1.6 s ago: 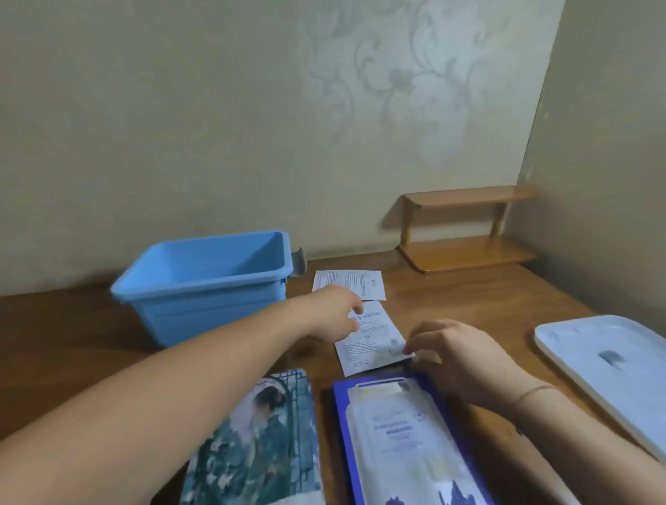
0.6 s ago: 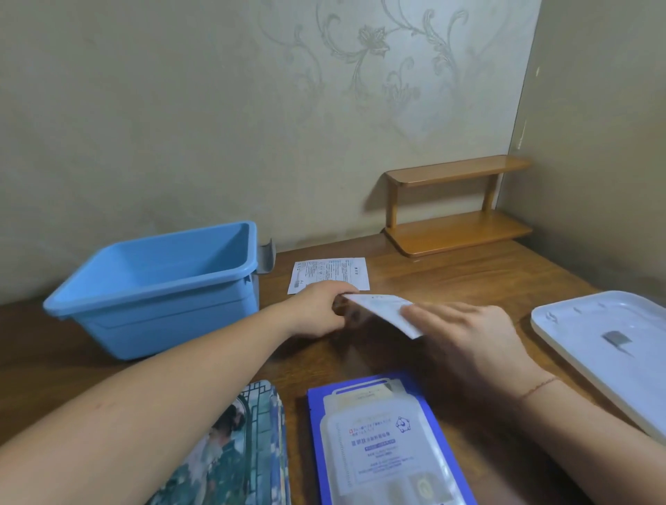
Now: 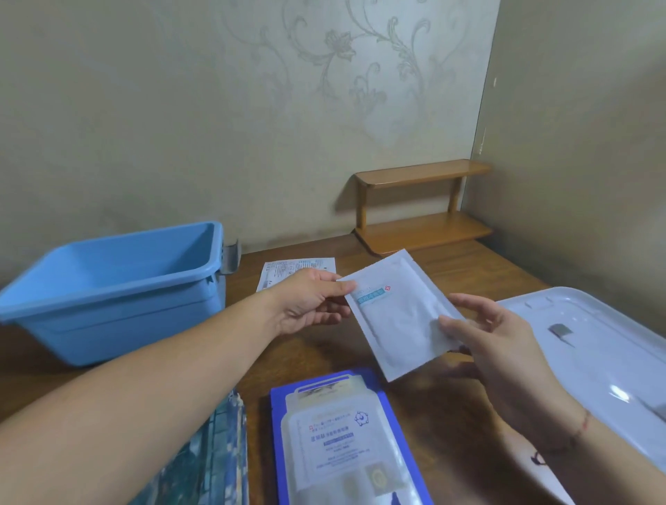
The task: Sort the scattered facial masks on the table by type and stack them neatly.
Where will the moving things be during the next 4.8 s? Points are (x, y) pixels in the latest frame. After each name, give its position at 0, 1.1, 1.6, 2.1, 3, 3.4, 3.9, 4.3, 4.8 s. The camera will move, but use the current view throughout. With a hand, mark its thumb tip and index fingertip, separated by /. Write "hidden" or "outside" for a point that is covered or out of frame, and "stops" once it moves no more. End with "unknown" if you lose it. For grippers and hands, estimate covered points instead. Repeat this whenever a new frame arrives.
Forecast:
white mask sachet with teal label: (403, 314) outside outside outside stops
white mask sachet with teal label: (295, 270) (295, 270) (295, 270) (295, 270) (335, 293) (482, 419) outside (521, 405) (457, 397)
left hand: (357, 287)/(359, 294) outside outside outside (317, 325)/(312, 298) (502, 451)/(493, 385) outside (554, 499)/(546, 472) outside/(374, 392)
right hand: (436, 317)/(443, 297) outside outside outside (360, 314)/(352, 312) outside outside (546, 342)/(531, 331) (451, 334)/(435, 318)

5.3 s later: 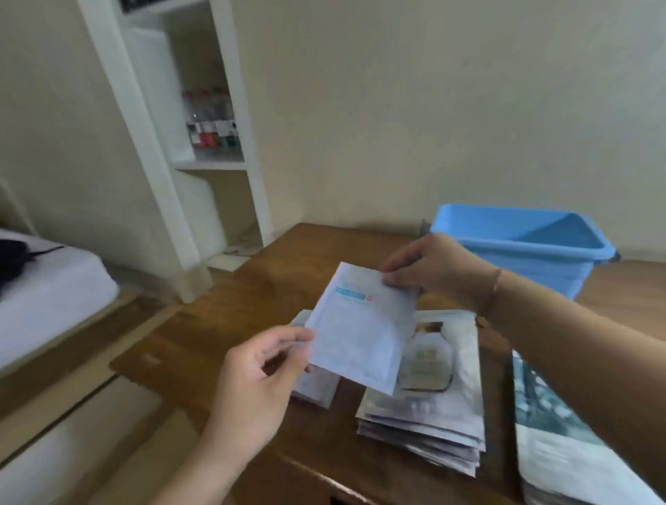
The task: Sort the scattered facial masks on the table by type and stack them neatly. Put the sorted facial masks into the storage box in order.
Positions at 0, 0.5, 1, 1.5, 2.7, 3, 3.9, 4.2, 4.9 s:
white mask sachet with teal label: (360, 326) (309, 349) (307, 349) (326, 343) stops
stack of green illustrated masks: (567, 437) (567, 437) (567, 437) (567, 437) (581, 433) (577, 453) (588, 448) (602, 382) (515, 241)
left hand: (317, 347)/(318, 331) (264, 363)/(266, 346) (290, 389)/(275, 352) (451, 438)/(446, 402) (623, 374)/(522, 332) (594, 382)/(541, 385) (599, 354)/(566, 367) (659, 283)/(599, 308) (519, 183)/(496, 217)
right hand: (384, 280)/(382, 274) (326, 311)/(327, 307) (324, 327)/(329, 310) (473, 334)/(467, 309) (628, 407)/(646, 388) (625, 407)/(623, 401) (635, 410)/(633, 411) (642, 344)/(629, 334) (565, 139)/(541, 185)

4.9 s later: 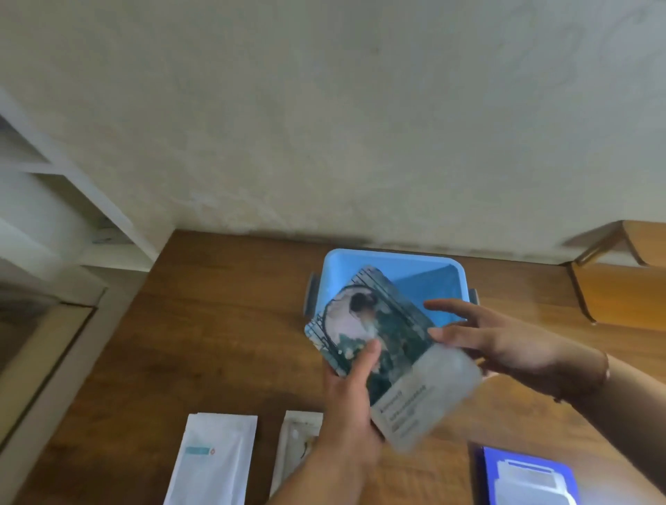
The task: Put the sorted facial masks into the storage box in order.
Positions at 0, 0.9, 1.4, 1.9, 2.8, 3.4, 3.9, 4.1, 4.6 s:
stack of green illustrated masks: (391, 356) (403, 291) (388, 304) (383, 317) (373, 320) (368, 322) (367, 325) (366, 321) (381, 319)
blue plastic storage box: (395, 286) (395, 286) (395, 286) (395, 286) (393, 303) stops
left hand: (390, 343)/(375, 329) (361, 280)/(355, 270) (359, 297)/(332, 279) (365, 307)/(334, 300) (317, 286)/(311, 272) (326, 284)/(327, 271) (327, 285)/(327, 271) (326, 282)/(313, 263) (385, 307)/(387, 280)
right hand: (430, 337)/(417, 301) (426, 296)/(416, 281) (401, 289)/(407, 294) (389, 311)/(401, 314) (397, 304)/(397, 317) (361, 341)/(339, 291) (360, 340)/(340, 293) (358, 334)/(340, 288) (416, 288)/(420, 269)

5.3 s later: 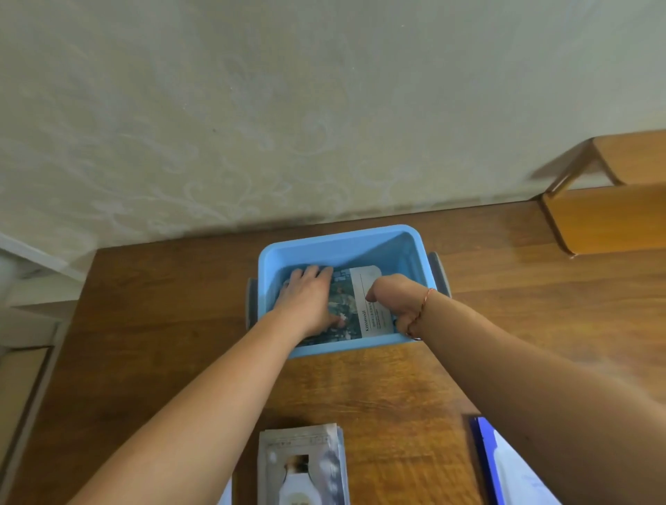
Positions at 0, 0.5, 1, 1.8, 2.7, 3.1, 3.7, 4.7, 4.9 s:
stack of green illustrated masks: (343, 304) (318, 297) (318, 297) (318, 297) (318, 297) (318, 297) hidden hidden hidden
stack of blue-edged masks: (512, 471) (512, 471) outside outside (411, 340) (348, 283) (333, 304) (336, 308) (341, 314)
left hand: (344, 320)/(331, 262) (501, 431)/(500, 422) (496, 477)/(482, 472) (531, 504)/(530, 492) (376, 346)/(355, 319) (295, 305)/(272, 269) (299, 283)/(295, 279) (341, 313)/(329, 277) (346, 320)/(332, 288)
right hand: (370, 294)/(364, 296) (609, 398)/(595, 383) (587, 497)/(580, 502) outside/(566, 500) (456, 336)/(440, 312) (381, 268)/(380, 257) (361, 299)/(364, 302) (369, 322)/(370, 300) (369, 326)/(372, 298)

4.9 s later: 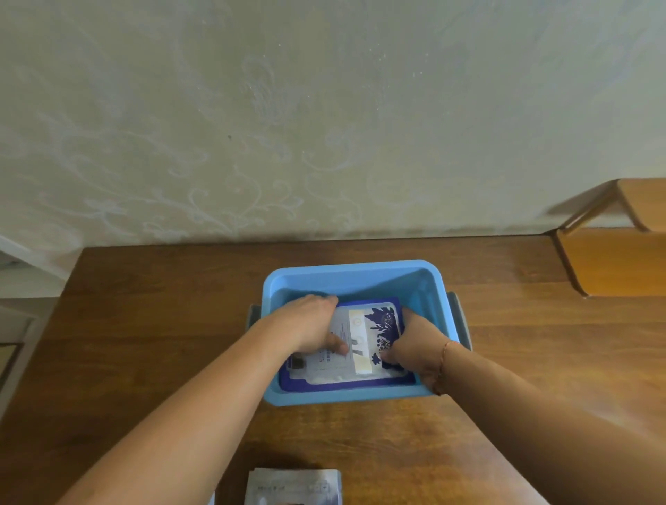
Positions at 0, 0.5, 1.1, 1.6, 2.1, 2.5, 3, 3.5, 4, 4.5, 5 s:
stack of blue-edged masks: (349, 345) (382, 390) (384, 393) (373, 394) (377, 393) (380, 398) (382, 400) (387, 399) (387, 405) (383, 400) (384, 400)
blue plastic storage box: (357, 332) (400, 387) (401, 388) (401, 388) (406, 391) (404, 394) (407, 396) (408, 400) (409, 400) (407, 396) (400, 397)
left hand: (353, 351)/(338, 313) (374, 434)/(380, 327) (380, 361)/(376, 327) (343, 355)/(339, 325) (316, 371)/(321, 332) (316, 370)/(320, 335) (309, 376)/(321, 339) (316, 375)/(325, 346) (315, 373)/(325, 358) (314, 375)/(325, 343) (356, 436)/(394, 347)
right hand: (377, 359)/(380, 328) (412, 426)/(444, 327) (421, 413)/(406, 360) (371, 364)/(374, 340) (320, 373)/(330, 344) (328, 390)/(335, 350) (330, 390)/(331, 343) (341, 420)/(331, 335) (351, 421)/(339, 351) (343, 444)/(325, 376) (457, 457)/(415, 383)

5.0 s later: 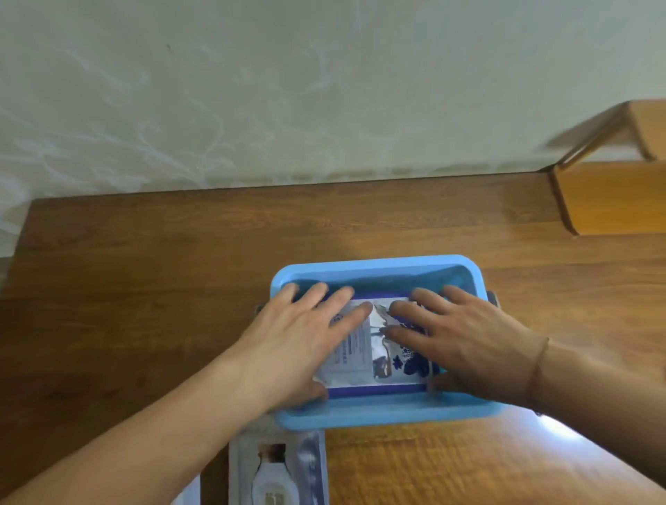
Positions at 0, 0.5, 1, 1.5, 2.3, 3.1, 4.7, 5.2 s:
stack of blue-edged masks: (364, 346) (365, 346) (369, 346) (371, 345) (367, 342) (343, 344) stops
stack of silver bottle-print masks: (278, 471) (278, 471) (278, 471) (278, 471) (278, 471) (278, 471) (277, 494) (311, 487)
left hand: (336, 380)/(374, 293) (311, 383)/(387, 293) (353, 351)/(366, 278) (356, 365)/(361, 284) (354, 370)/(371, 319) (329, 414)/(292, 325) outside/(228, 453) outside/(238, 433)
right hand: (436, 396)/(396, 328) (429, 384)/(383, 326) (438, 323)/(436, 291) (498, 345)/(500, 314) (415, 329)/(402, 328) (450, 358)/(440, 300) outside/(303, 477) outside/(322, 469)

